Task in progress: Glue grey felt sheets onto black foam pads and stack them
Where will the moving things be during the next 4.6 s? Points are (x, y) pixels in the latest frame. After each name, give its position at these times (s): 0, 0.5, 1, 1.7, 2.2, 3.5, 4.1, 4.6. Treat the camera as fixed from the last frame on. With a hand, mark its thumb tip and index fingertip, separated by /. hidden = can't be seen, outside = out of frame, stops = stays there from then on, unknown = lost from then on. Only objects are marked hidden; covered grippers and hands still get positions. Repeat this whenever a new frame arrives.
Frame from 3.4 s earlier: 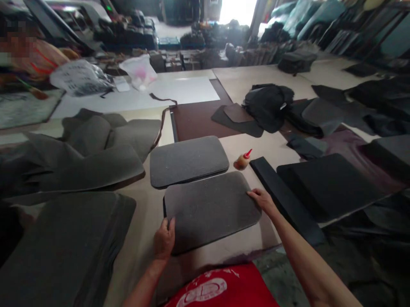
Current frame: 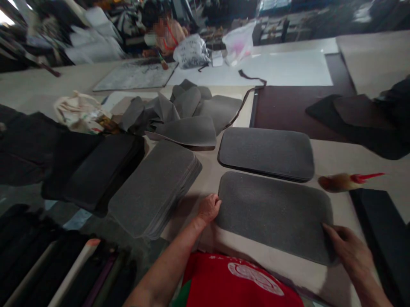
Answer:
grey felt sheet on foam pad: (275, 215) (273, 215) (272, 211) (271, 213) (271, 212) (271, 210) (267, 210) (263, 208)
left hand: (219, 201)/(218, 203) (215, 202)/(216, 196) (240, 204)/(242, 196) (240, 205)/(241, 196) (237, 191)/(238, 182) (233, 187)/(237, 175) (239, 191)/(244, 181) (241, 191)/(242, 179)
right hand: (324, 224)/(329, 231) (325, 223)/(330, 230) (291, 210)/(293, 204) (282, 211)/(283, 204) (283, 211)/(283, 204) (249, 203)/(244, 193) (249, 191)/(248, 179) (273, 193)/(275, 181)

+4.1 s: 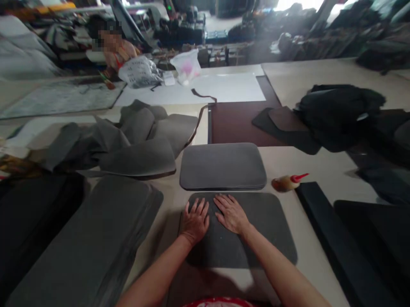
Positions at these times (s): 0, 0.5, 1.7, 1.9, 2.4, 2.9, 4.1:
grey felt sheet on foam pad: (236, 229) (234, 227) (234, 228) (235, 229) (234, 229) (240, 241) (222, 166)
left hand: (206, 215)/(210, 203) (209, 214)/(208, 200) (210, 214)/(208, 199) (209, 214)/(206, 198) (197, 235)/(195, 220) (189, 239)/(183, 233) (184, 166)/(183, 166)
right hand: (216, 213)/(213, 199) (239, 207)/(239, 194) (261, 202)/(266, 192) (270, 203)/(275, 193) (281, 238)/(286, 226) (279, 237)/(282, 242) unknown

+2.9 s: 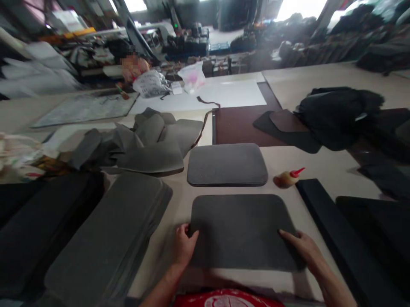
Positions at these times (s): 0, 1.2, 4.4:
grey felt sheet on foam pad: (243, 230) (225, 164) (229, 184)
left hand: (197, 230)/(191, 226) (191, 164)/(190, 165) (182, 222)/(181, 213)

